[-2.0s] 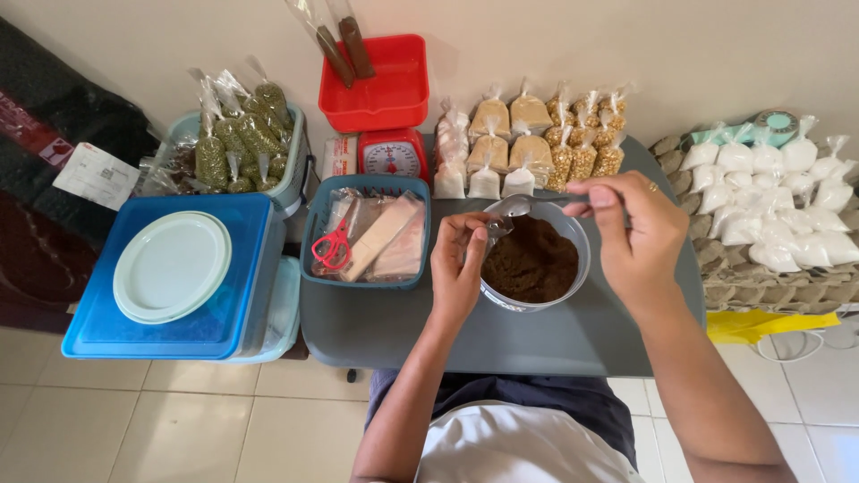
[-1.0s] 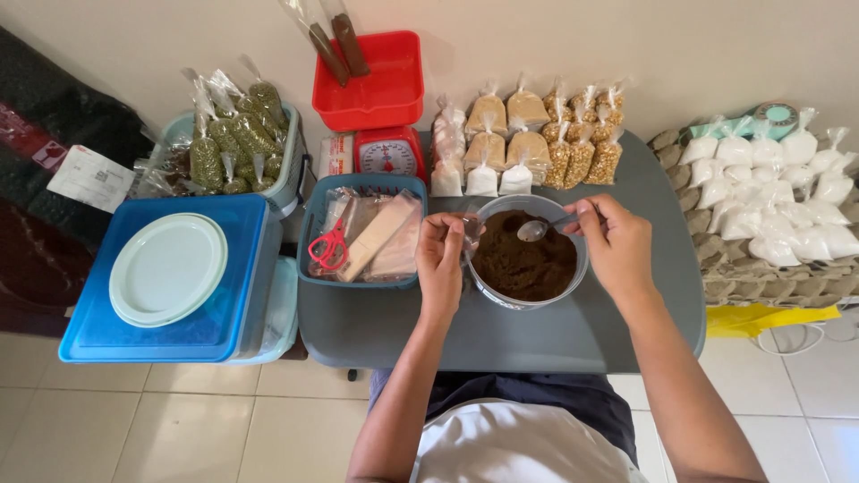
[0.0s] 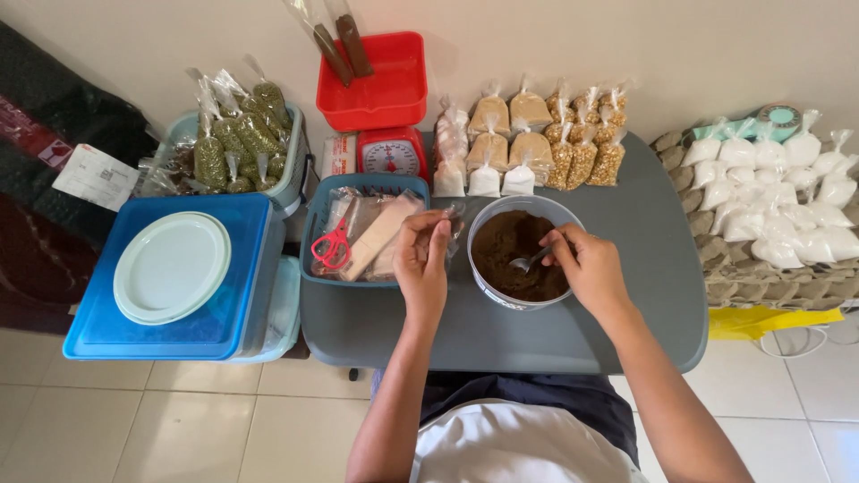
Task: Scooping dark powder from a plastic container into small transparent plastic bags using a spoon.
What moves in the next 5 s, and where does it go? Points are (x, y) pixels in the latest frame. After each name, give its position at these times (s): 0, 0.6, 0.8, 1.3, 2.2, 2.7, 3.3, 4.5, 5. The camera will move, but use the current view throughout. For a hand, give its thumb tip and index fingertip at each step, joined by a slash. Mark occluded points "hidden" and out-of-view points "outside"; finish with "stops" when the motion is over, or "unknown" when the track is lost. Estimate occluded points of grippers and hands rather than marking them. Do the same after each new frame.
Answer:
metal spoon: (541, 255) (557, 247) (574, 237) (580, 205) (559, 209) (540, 217) (532, 214) (551, 236) (553, 243)
narrow clear plastic bag: (450, 235) (481, 239) (487, 243) (490, 249) (493, 248) (493, 248) (490, 242) (449, 251) (436, 236)
left hand: (442, 224)/(443, 222) (485, 229)/(486, 225) (491, 233)/(491, 229) (503, 240)/(501, 233) (508, 240)/(505, 232) (509, 241)/(504, 233) (496, 234)/(496, 230) (421, 207)/(426, 206) (409, 201)/(414, 201)
right hand: (550, 235)/(544, 249) (582, 223)/(565, 235) (610, 211)/(589, 220) (621, 170)/(599, 185) (584, 172)/(568, 188) (553, 184)/(543, 202) (540, 192)/(538, 206) (563, 216)/(556, 222) (568, 225)/(560, 229)

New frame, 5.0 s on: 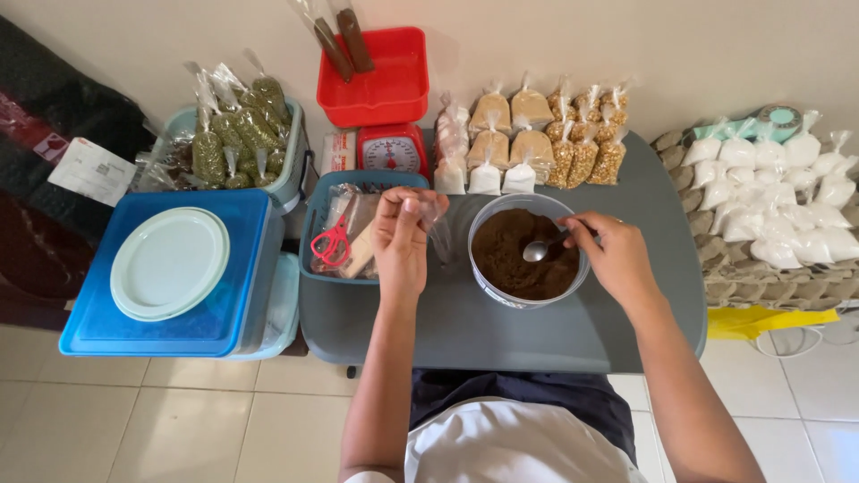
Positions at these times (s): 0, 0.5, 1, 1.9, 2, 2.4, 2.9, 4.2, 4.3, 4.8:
narrow clear plastic bag: (438, 233) (451, 239) (450, 234) (462, 206) (459, 209) (458, 217) (455, 234) (459, 228) (455, 231) (443, 242)
left hand: (411, 198)/(416, 198) (443, 199)/(446, 197) (439, 213)/(422, 176) (452, 265)/(451, 247) (449, 269)/(456, 256) (461, 273)/(466, 265) (474, 279)/(430, 236) (470, 276)/(439, 234) (460, 264)/(435, 227) (434, 238)/(431, 233)
right hand: (569, 223)/(561, 228) (574, 231)/(589, 201) (450, 219)/(458, 211) (471, 173)/(475, 175) (469, 170)/(473, 168) (456, 181)/(470, 182) (453, 205)/(462, 203) (461, 199)/(467, 196) (453, 209)/(457, 206) (478, 229)/(477, 201)

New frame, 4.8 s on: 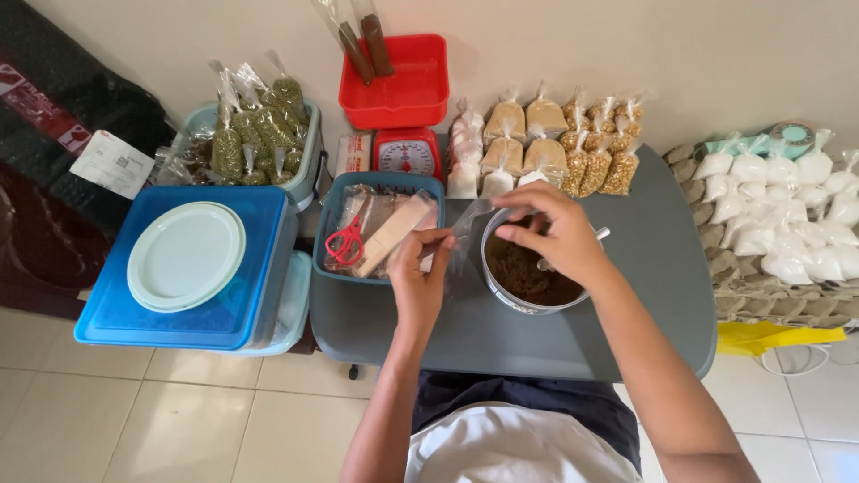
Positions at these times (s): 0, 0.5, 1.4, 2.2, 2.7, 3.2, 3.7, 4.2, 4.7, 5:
metal spoon: (574, 248) (574, 248) (564, 252) (579, 250) (625, 214) (610, 212) (594, 218) (589, 216) (594, 201) (617, 196)
narrow clear plastic bag: (460, 244) (472, 238) (457, 248) (499, 246) (494, 260) (499, 262) (506, 259) (510, 253) (502, 245) (491, 238)
left hand: (451, 240)/(449, 235) (461, 246)/(470, 241) (451, 234)/(461, 226) (502, 248)/(506, 240) (505, 262)/(508, 255) (510, 263)/(513, 258) (522, 254)/(524, 250) (517, 253)/(515, 245) (510, 245)/(506, 241) (490, 240)/(486, 236)
right hand: (496, 232)/(496, 205) (592, 224)/(600, 214) (575, 240)/(566, 247) (604, 231)/(588, 236) (682, 187)/(656, 198) (650, 179)/(627, 195) (621, 185)/(604, 199) (594, 195)/(583, 211) (634, 190)/(610, 203) (674, 175)/(653, 184)

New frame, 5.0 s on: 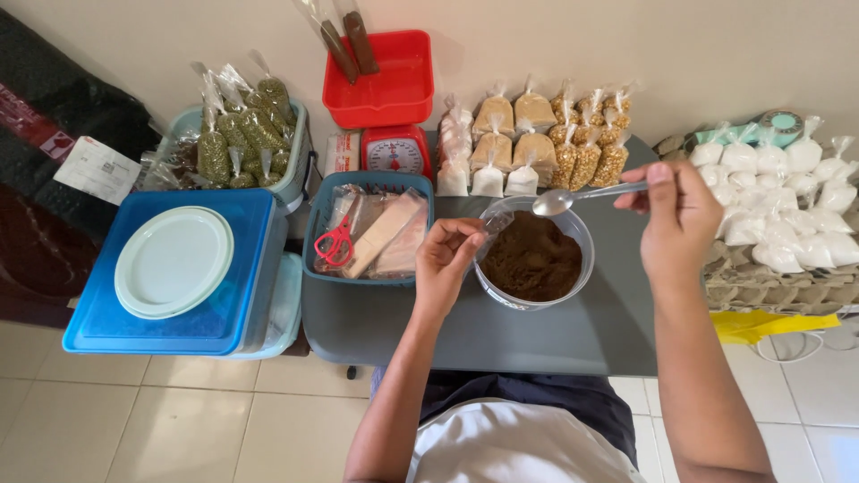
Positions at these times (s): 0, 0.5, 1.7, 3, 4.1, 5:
metal spoon: (595, 193) (551, 254) (544, 255) (592, 192) (558, 212) (598, 178)
narrow clear plastic bag: (479, 236) (487, 244) (490, 243) (503, 243) (505, 246) (484, 240)
left hand: (477, 238)/(474, 235) (488, 242)/(485, 239) (488, 245)/(486, 242) (504, 248)/(503, 244) (507, 247)/(504, 242) (480, 233)/(481, 227)
right hand: (659, 168)/(639, 178) (564, 228)/(560, 242) (559, 227)/(551, 244) (642, 142)/(620, 165) (580, 173)/(568, 194) (678, 147)/(650, 163)

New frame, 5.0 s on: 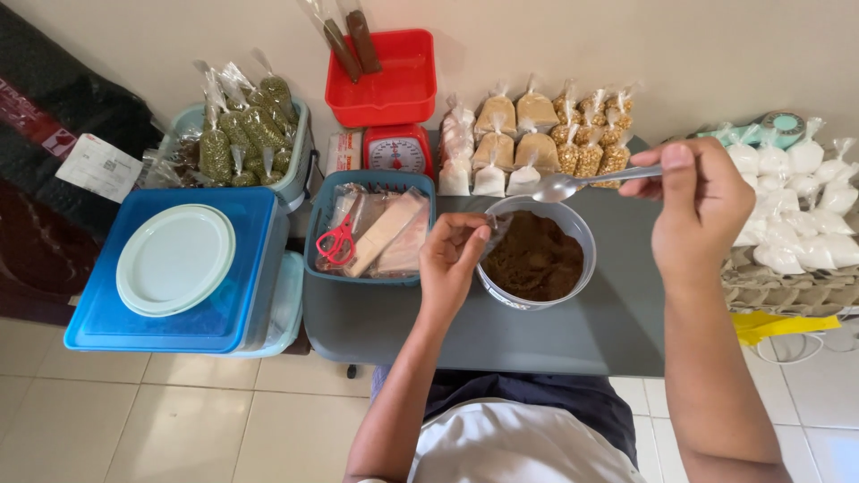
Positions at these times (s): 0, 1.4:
metal spoon: (600, 177) (565, 251)
narrow clear plastic bag: (486, 239) (463, 223)
left hand: (482, 231)/(482, 226) (460, 217)/(456, 213)
right hand: (680, 146)/(652, 163) (472, 211)/(474, 201)

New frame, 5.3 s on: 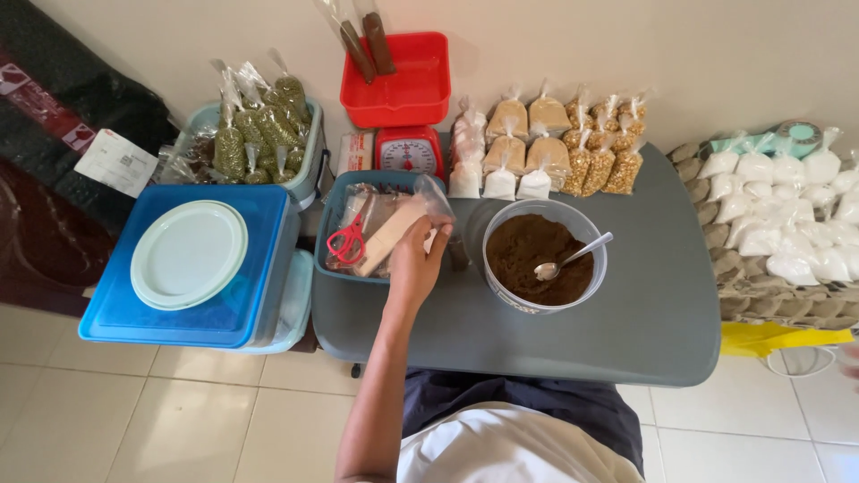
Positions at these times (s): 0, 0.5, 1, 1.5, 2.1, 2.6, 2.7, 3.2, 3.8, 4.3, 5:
narrow clear plastic bag: (442, 221) (440, 218) (436, 217) (449, 221) (452, 214) (470, 185) (471, 181) (472, 182) (460, 212) (460, 210) (349, 31)
left hand: (451, 227)/(451, 225) (454, 230)/(450, 228) (441, 226)/(447, 225) (456, 234)/(453, 241) (476, 253)/(452, 220) (477, 258)/(461, 238) (477, 257)/(464, 238) (476, 268)/(467, 239) (471, 250)/(460, 244) (471, 206)/(471, 195) outside

